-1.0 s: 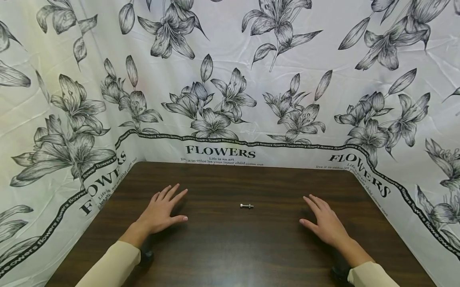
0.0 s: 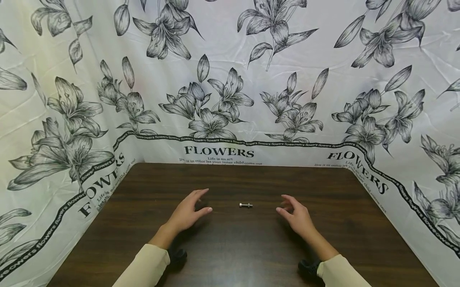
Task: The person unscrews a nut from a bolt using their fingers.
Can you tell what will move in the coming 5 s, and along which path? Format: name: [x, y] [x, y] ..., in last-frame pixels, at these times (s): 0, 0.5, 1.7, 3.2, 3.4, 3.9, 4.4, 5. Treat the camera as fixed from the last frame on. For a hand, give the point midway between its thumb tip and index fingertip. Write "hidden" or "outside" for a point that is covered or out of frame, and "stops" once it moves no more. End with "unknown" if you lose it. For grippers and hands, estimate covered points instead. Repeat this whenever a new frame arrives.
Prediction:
silver bolt with nut: [246, 206] [246, 206] [246, 206] [246, 197] [246, 197] [247, 194] [246, 196] [246, 198]
left hand: [205, 201] [212, 201] [236, 206] [238, 198] stops
right hand: [275, 204] [264, 204] [246, 207] [248, 198] [247, 198] [248, 195] [247, 197] [246, 203]

